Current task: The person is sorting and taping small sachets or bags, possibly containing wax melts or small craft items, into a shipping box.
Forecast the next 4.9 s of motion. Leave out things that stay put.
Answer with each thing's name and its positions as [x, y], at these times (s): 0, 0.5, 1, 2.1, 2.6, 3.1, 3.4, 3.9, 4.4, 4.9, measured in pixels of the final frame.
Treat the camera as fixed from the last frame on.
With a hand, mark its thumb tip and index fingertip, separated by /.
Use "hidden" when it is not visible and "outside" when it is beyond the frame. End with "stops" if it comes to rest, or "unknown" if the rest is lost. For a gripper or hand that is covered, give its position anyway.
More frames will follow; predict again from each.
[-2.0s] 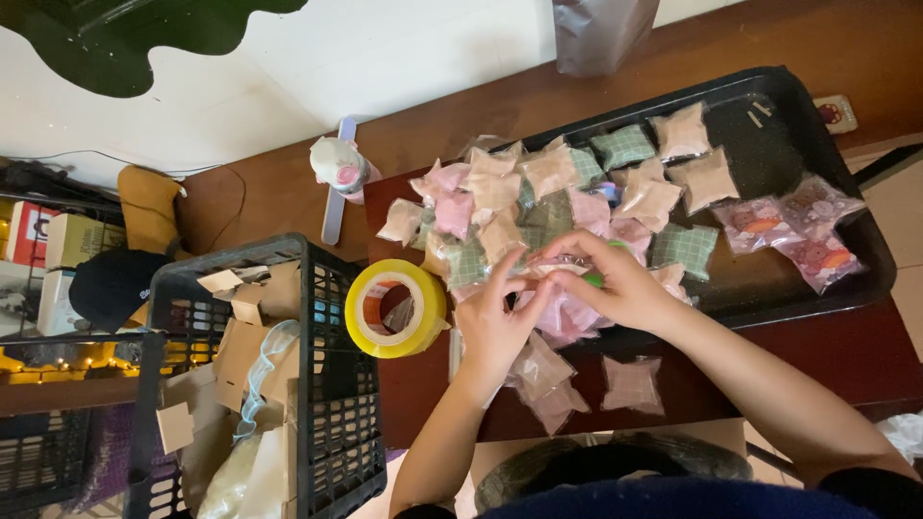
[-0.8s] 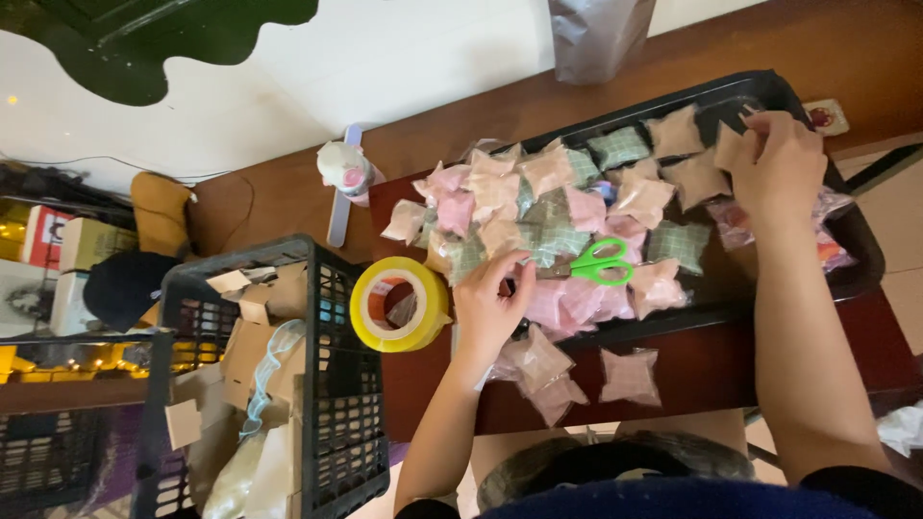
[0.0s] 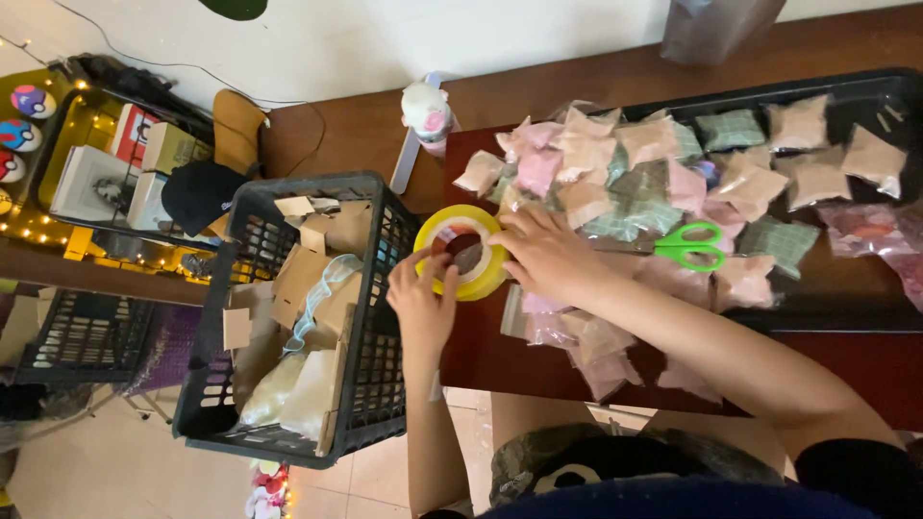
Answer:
green-handled scissors: [675, 247] [675, 247] [673, 258] [512, 226] [510, 229] [513, 229] [514, 206] [485, 245] [494, 260] [486, 228]
left hand: [450, 270]/[440, 257] [455, 268]/[450, 263] [453, 267]/[450, 264] [450, 266]/[448, 261] [449, 266]/[447, 262] [450, 265]/[446, 264] [424, 270]/[426, 270] [441, 260]/[441, 269] [387, 261]/[391, 264] [423, 273]/[388, 261]
right hand: [506, 268]/[494, 239] [518, 278]/[512, 258] [692, 274]/[685, 228] [543, 226]/[514, 213] [544, 229]/[514, 218] [545, 231]/[517, 213] [546, 219]/[519, 191] [482, 263]/[475, 225] [486, 276]/[493, 243] [476, 255]/[484, 226]

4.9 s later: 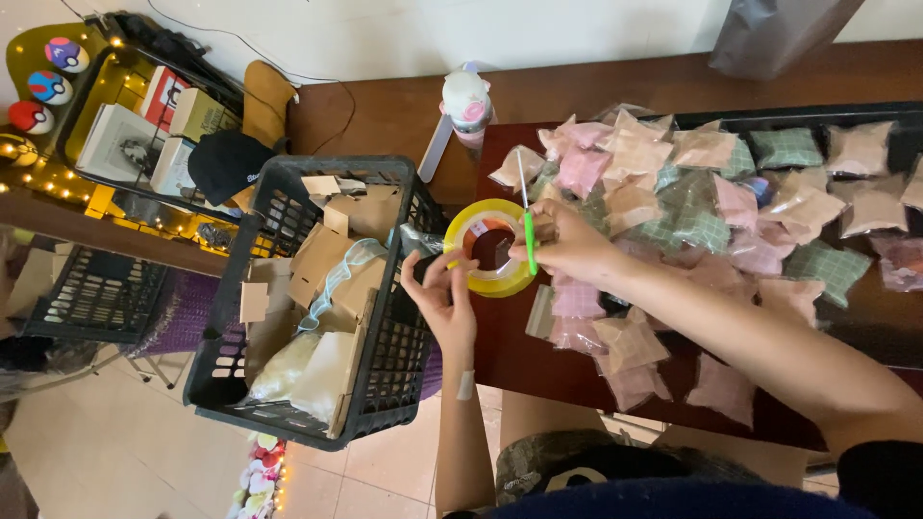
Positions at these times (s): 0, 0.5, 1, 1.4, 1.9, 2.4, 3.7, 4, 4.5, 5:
green-handled scissors: [528, 228] [558, 235] [602, 304] [613, 319] [609, 318] [617, 321] [653, 311] [654, 313] [655, 313] [647, 278]
left hand: [456, 268]/[422, 252] [508, 274]/[445, 243] [525, 274]/[462, 240] [527, 285]/[468, 244] [535, 293]/[477, 245] [542, 298]/[480, 242] [556, 300]/[558, 277] [559, 305]/[554, 277] [562, 313]/[559, 287] [526, 302]/[517, 279]
right hand: [514, 255]/[522, 226] [541, 244]/[544, 225] [591, 336]/[596, 308] [615, 360]/[611, 318] [612, 354]/[607, 326] [623, 365]/[623, 335] [660, 364]/[655, 321] [662, 363]/[651, 324] [659, 359]/[658, 326] [661, 308]/[651, 264]

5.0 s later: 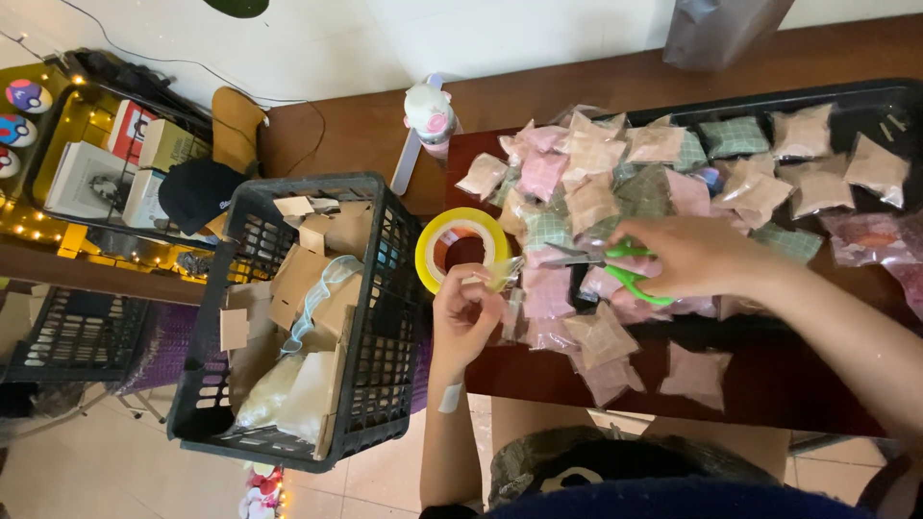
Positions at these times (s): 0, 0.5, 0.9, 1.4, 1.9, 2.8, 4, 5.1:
green-handled scissors: [611, 264] [583, 265] [592, 233] [592, 233] [582, 257] [628, 250] stops
yellow tape roll: [463, 254] [463, 254] [463, 254] [463, 254] [463, 254] [466, 250] [461, 250] [482, 252]
left hand: [497, 298]/[486, 276] [506, 294]/[498, 267] [509, 270]/[499, 249] [516, 260]/[503, 243] [491, 255]/[479, 232] [481, 256]/[480, 258] [467, 258]/[453, 264] [663, 261]/[654, 209]
right hand: [627, 292]/[616, 250] [604, 281]/[579, 230] [554, 302]/[554, 286] [547, 291]/[539, 270] [604, 264]/[594, 233] [635, 257]/[634, 225] [494, 246]/[474, 204] [825, 246]/outside

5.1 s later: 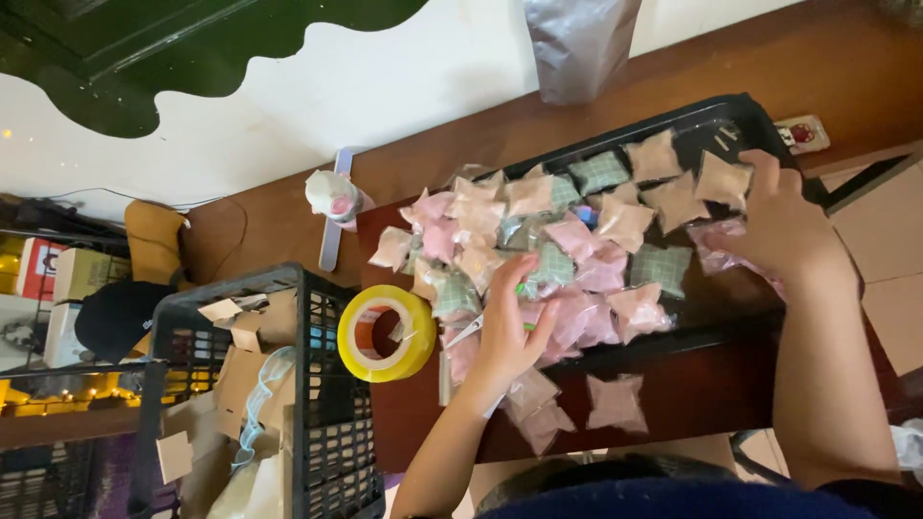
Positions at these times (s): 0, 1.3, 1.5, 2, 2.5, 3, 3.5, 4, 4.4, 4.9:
pink wrapped sachet: [721, 244] [539, 291] [528, 279] [528, 285] [531, 285] [543, 295] [682, 256] [711, 254] stops
beige wrapped sachet: [759, 231] [759, 231] [759, 231] [759, 231] [759, 231] [759, 231] [759, 231] [759, 231] [764, 228] [674, 218]
left hand: [556, 301]/[531, 258] [556, 297]/[542, 269] [529, 288]/[515, 264] [524, 287]/[518, 267] [534, 293]/[529, 273] [538, 300]/[536, 279] [473, 293]/[491, 255] [562, 319]/[548, 267] [555, 310]/[535, 273] [555, 304]/[545, 276]
right hand: [701, 247]/[756, 158] [569, 289]/[597, 246] [612, 268]/[649, 234] [568, 297]/[581, 274] [559, 294]/[580, 256] [572, 303]/[567, 280] [673, 246]/[686, 228] [598, 287]/[597, 272] [722, 241]/[752, 164] [667, 230]/[713, 120]

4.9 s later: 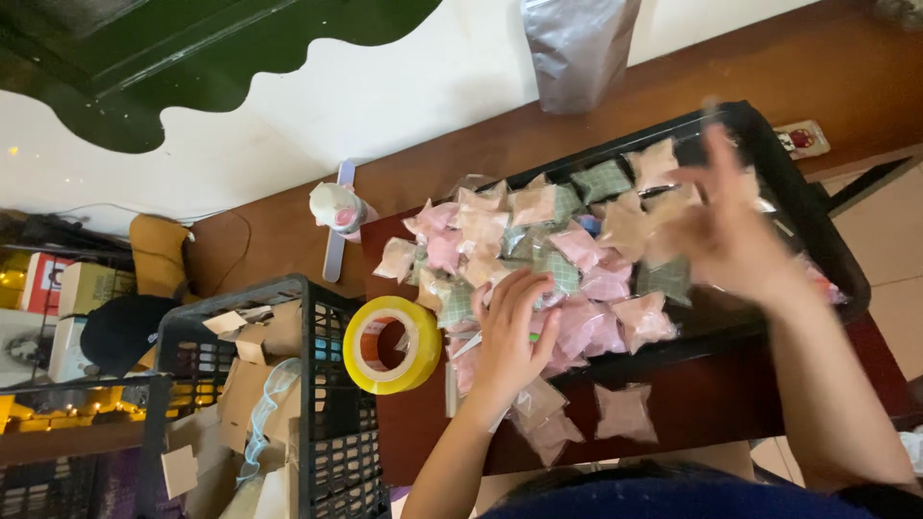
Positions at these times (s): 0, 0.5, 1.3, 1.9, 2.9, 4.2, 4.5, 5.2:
beige wrapped sachet: [675, 223] [556, 290] [547, 276] [554, 282] [473, 274] [470, 288] [629, 229] [663, 229]
pink wrapped sachet: [822, 283] [822, 283] [822, 283] [822, 283] [822, 283] [822, 283] [822, 283] [794, 276]
left hand: [556, 309]/[547, 281] [557, 306]/[539, 273] [541, 299]/[527, 268] [550, 308]/[537, 280] [402, 345]/[382, 323] [390, 334]/[370, 321] [461, 281]/[450, 260] [536, 276]/[535, 269]
right hand: [667, 235]/[712, 126] [569, 297]/[589, 209] [569, 298]/[570, 289] [575, 295]/[590, 225] [464, 345]/[451, 325] [472, 326]/[460, 312] [628, 227]/[618, 195] [766, 270]/[781, 180]

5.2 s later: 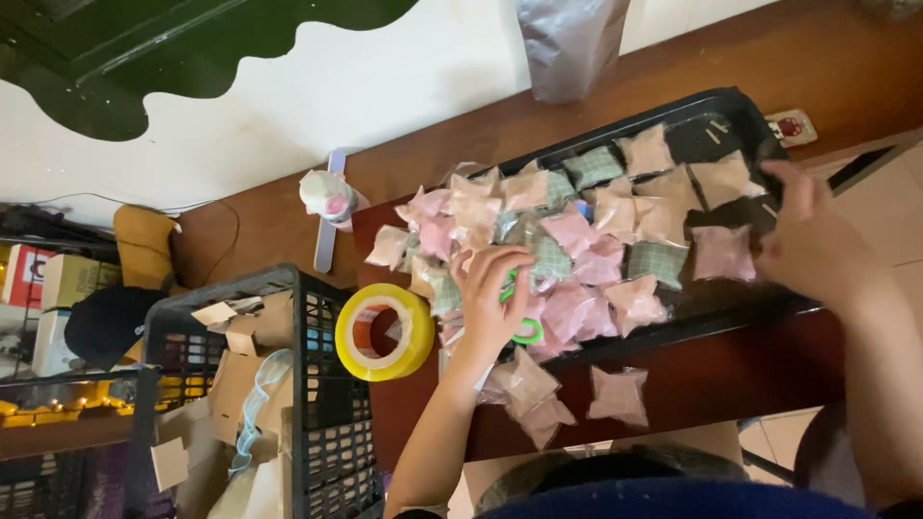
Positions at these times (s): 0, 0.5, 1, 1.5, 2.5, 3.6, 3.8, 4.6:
pink wrapped sachet: [786, 267] [555, 246] [534, 254] [539, 257] [676, 248] [690, 249] stops
tan wrapped sachet: [524, 381] [524, 381] [524, 381] [524, 381] [524, 381] [543, 390] [542, 390] [562, 335]
dusty pink wrapped sachet: [544, 418] [544, 418] [544, 418] [544, 418] [544, 418] [551, 431] [551, 434] [554, 363]
left hand: [529, 269]/[529, 262] [550, 284]/[528, 254] [528, 271]/[512, 254] [531, 271]/[516, 254] [470, 256]/[467, 240] [407, 320]/[398, 306] [399, 303]/[392, 294] [426, 277]/[421, 264]
right hand: [758, 261]/[772, 171] [553, 266]/[593, 181] [588, 248]/[605, 212] [570, 280]/[576, 268] [676, 244]/[686, 221] [540, 443]/[523, 416] [565, 475]/[530, 423] [562, 382]/[564, 376]

